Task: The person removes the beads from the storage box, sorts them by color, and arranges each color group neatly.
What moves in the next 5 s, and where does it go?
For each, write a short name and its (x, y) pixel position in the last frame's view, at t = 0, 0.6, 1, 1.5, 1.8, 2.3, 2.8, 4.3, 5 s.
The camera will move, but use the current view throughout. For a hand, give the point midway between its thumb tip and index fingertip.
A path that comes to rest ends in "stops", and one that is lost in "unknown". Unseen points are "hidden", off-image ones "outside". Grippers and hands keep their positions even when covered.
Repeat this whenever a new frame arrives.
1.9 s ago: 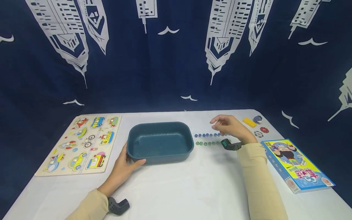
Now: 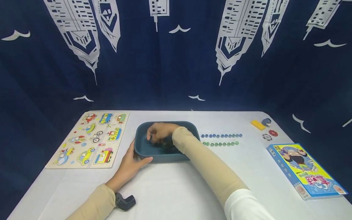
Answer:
blue glass bead: hidden (179, 121) (209, 113) (241, 119) (244, 129) (245, 136) stops
right hand: (155, 141) (182, 123) (212, 115) (244, 119) (249, 127) (249, 135) (250, 121) (192, 153) (186, 152)

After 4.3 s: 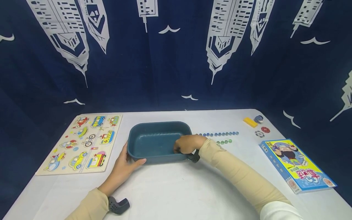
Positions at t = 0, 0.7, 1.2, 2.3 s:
right hand: (185, 153) (180, 152) (184, 140) unknown

